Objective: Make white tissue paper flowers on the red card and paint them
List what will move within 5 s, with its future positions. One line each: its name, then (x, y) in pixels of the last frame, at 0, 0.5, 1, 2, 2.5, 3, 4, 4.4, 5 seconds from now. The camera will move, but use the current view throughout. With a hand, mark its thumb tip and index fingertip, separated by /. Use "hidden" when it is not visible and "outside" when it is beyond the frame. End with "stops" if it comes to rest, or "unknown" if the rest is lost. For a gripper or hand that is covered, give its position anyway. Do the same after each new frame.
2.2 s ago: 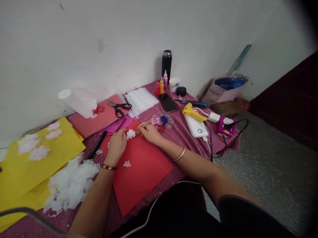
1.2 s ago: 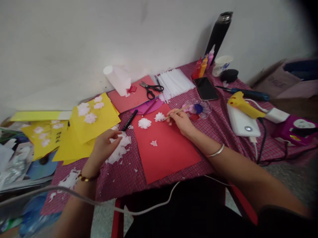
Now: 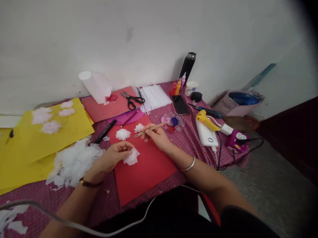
thin wooden paintbrush: (152, 128) (147, 134) (147, 136) (144, 139) (143, 140) (150, 129) (154, 124) (152, 124) (148, 127)
small white tissue piece: hidden hidden hidden (122, 143) (123, 148) (129, 134) (143, 133) (140, 131) (140, 127)
left hand: (134, 152)/(134, 150) (128, 163)/(127, 160) (123, 161)/(120, 164) (125, 146)/(124, 147) (124, 145)/(124, 145) (130, 138)/(130, 136) (138, 131)/(139, 131) (136, 128)/(136, 130) (136, 127)/(136, 130)
right hand: (144, 130)/(142, 132) (141, 136)/(140, 137) (139, 138)/(139, 140) (138, 141)/(136, 142) (135, 141)/(134, 142) (142, 128)/(140, 130) (150, 125)/(150, 126) (147, 125)/(146, 128) (143, 129)/(140, 131)

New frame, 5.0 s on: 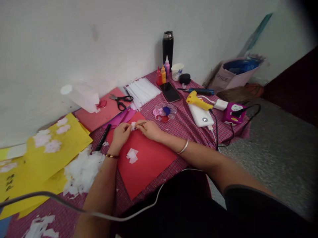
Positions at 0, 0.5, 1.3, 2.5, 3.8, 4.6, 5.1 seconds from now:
thin wooden paintbrush: (141, 124) (146, 119) (144, 122) (138, 129) (142, 117) (149, 114) (149, 113)
small white tissue piece: hidden hidden hidden (124, 142) (126, 124) (138, 126) (139, 125)
left hand: (130, 126)/(131, 130) (122, 123)/(125, 127) (100, 170)/(98, 159) (121, 142)/(123, 146) (127, 125)/(125, 125) (132, 128)/(132, 126) (137, 126)/(138, 127)
right hand: (137, 127)/(134, 129) (142, 118)/(141, 122) (138, 123)/(140, 127) (131, 130)/(131, 132) (139, 114)/(137, 120) (143, 115)/(142, 118) (144, 115)/(143, 117)

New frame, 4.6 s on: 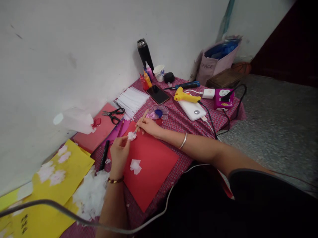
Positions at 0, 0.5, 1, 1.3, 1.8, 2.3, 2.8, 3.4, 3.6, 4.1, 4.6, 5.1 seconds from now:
thin wooden paintbrush: (142, 121) (143, 120) (139, 124) (138, 126) (142, 123) (140, 126) (140, 126) (134, 136) (134, 137) (134, 135) (139, 123) (142, 120)
small white tissue piece: hidden hidden hidden hidden hidden hidden (99, 177) (121, 151) (121, 152) (121, 149) (128, 136) (135, 132)
left hand: (129, 139)/(129, 137) (134, 136)/(135, 136) (133, 135)/(133, 137) (133, 135)/(133, 137) (80, 157)/(83, 155) (111, 182)/(111, 177) (100, 181)/(101, 181) (121, 153)/(118, 151) (121, 153)/(118, 151) (120, 149)/(117, 148) (126, 140)/(126, 138) (132, 137)/(131, 135)
right hand: (137, 124)/(136, 126) (138, 123)/(138, 125) (136, 128)/(136, 131) (135, 129)/(135, 132) (137, 126)/(137, 129) (134, 130)/(136, 133) (133, 129)/(136, 133) (126, 141)/(127, 143) (127, 141)/(127, 144) (127, 137)/(127, 139) (130, 124)/(133, 131) (139, 119)/(139, 123)

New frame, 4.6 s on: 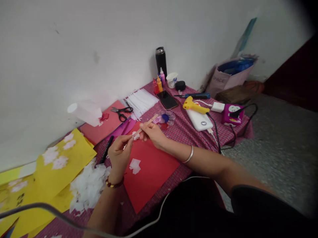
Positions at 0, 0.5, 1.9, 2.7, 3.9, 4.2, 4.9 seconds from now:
thin wooden paintbrush: (147, 124) (149, 122) (151, 122) (148, 127) (144, 129) (142, 133) (142, 131)
small white tissue piece: (134, 135) (140, 132) hidden hidden hidden hidden hidden
small white tissue piece: hidden hidden hidden hidden (108, 158) (123, 147) (126, 141)
left hand: (132, 139)/(132, 136) (136, 136)/(136, 134) (133, 134)/(133, 135) (109, 173)/(112, 171) (111, 158)/(108, 162) (125, 146)/(124, 145) (124, 141)/(121, 138)
right hand: (138, 124)/(140, 131) (146, 121)/(145, 124) (147, 123)/(146, 125) (143, 127)/(143, 130) (138, 131)/(139, 134) (134, 137)/(134, 138) (135, 133)/(135, 135)

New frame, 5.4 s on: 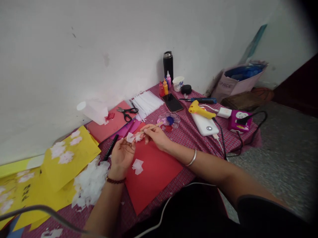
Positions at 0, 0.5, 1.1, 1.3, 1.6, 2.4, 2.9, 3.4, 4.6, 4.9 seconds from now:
thin wooden paintbrush: (149, 130) (148, 130) (151, 126) (152, 127) (151, 127) (146, 132) (153, 126) (150, 129) (141, 142) (141, 142)
small white tissue piece: (130, 138) (133, 137) (139, 133) (142, 135) (143, 138) (140, 137) hidden hidden hidden hidden
left hand: (127, 137)/(127, 138) (134, 138)/(134, 135) (137, 133)/(139, 131) (142, 139)/(141, 131) (139, 139)/(140, 138) (137, 138)/(138, 140) (117, 133)/(120, 131) (110, 178)/(111, 175) (127, 151)/(126, 152) (128, 152)/(126, 153)
right hand: (142, 129)/(142, 131) (143, 128)/(142, 132) (144, 124)/(145, 129) (148, 123)/(148, 128) (146, 128)/(146, 131) (143, 134)/(145, 139) (149, 124)/(148, 128) (145, 127)/(146, 132) (136, 143)/(136, 146) (136, 144)/(136, 145)

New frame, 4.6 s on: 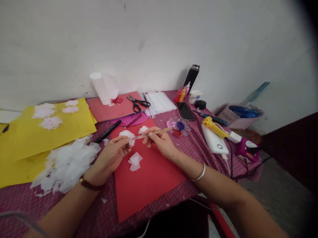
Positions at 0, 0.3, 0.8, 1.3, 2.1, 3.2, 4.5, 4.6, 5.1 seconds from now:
thin wooden paintbrush: (154, 134) (152, 134) (153, 133) (155, 131) (158, 128) (165, 124) (166, 126) (167, 125) (162, 127)
small white tissue piece: (131, 142) (131, 143) (131, 138) (144, 139) (143, 132) (152, 133) (152, 130) (152, 129) hidden
left hand: (132, 139)/(129, 140) (132, 140)/(130, 141) (132, 140)/(130, 138) (139, 144)/(143, 142) (143, 131)/(144, 133) (134, 130)/(133, 131) (135, 136)/(136, 136) (135, 136)/(136, 136) (133, 148)/(135, 147)
right hand: (148, 133)/(145, 136) (147, 133)/(144, 136) (149, 133)/(145, 135) (151, 133)/(147, 133) (155, 126)/(154, 127) (157, 124)/(159, 126) (160, 125)/(159, 127) (161, 125)/(160, 127) (156, 127)/(154, 131)

